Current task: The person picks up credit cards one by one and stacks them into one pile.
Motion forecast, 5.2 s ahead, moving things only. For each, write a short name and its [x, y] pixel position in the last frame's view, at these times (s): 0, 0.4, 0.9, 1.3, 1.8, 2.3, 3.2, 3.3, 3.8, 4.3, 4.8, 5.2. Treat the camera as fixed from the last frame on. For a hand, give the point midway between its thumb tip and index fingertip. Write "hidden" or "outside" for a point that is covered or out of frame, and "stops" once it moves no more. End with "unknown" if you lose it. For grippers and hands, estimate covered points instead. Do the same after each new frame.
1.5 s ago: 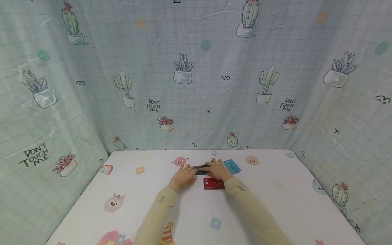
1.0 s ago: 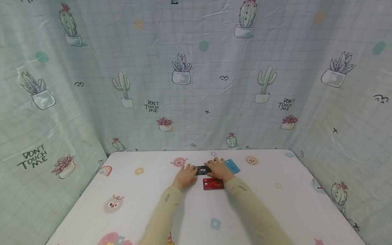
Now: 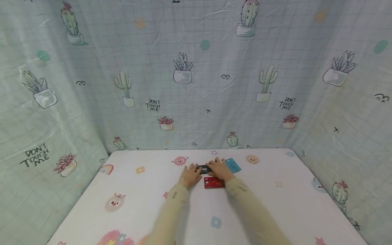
black VIP card: [204, 169] [205, 170] [205, 170] [205, 171] [204, 170] [204, 169] [206, 170] [206, 170] [207, 172] [210, 174] [212, 177] [214, 178]
left hand: [200, 173] [201, 173] [202, 172] [201, 172] [200, 171] [198, 171] [201, 171] [201, 172] [201, 174] [202, 176] [204, 179] [206, 179]
right hand: [205, 169] [206, 169] [206, 171] [206, 170] [206, 170] [205, 169] [208, 170] [208, 171] [209, 173] [211, 175] [215, 178] [218, 179]

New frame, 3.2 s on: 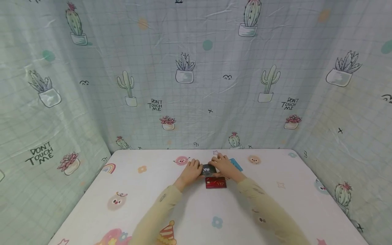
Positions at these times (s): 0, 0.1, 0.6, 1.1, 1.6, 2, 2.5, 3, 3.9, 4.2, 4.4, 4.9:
black VIP card: [208, 169] [208, 170] [208, 172] [211, 174] [213, 177] [215, 178] [216, 180] stops
left hand: [202, 171] [202, 172] [203, 174] [203, 176] [206, 179] [207, 179] [208, 181] [208, 183] stops
right hand: [209, 170] [209, 171] [210, 172] [213, 175] [216, 178] [220, 179] [221, 181] [221, 183] stops

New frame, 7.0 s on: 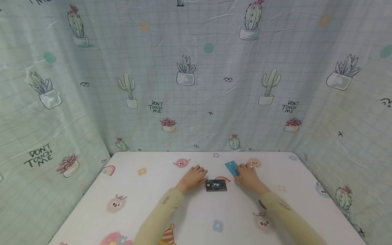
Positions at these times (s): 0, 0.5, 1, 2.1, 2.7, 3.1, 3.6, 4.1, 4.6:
blue card: [233, 168] [233, 168] [233, 168] [224, 174] [219, 173] stops
left hand: [206, 175] [210, 173] [217, 174] [216, 178] [210, 175] stops
right hand: [235, 173] [236, 172] [235, 172] [226, 175] [222, 173] stops

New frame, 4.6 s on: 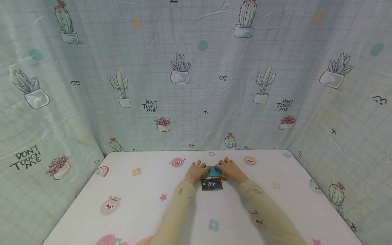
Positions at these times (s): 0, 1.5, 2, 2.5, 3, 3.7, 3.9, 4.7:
blue card: [213, 171] [211, 169] [213, 172] [214, 174] [215, 176] [214, 179] [214, 181] [212, 183]
left hand: [208, 173] [206, 170] [207, 173] [207, 176] [208, 178] [207, 181] [206, 182] [204, 185]
right hand: [215, 172] [214, 171] [215, 173] [217, 176] [218, 178] [220, 181] [219, 182] [216, 184]

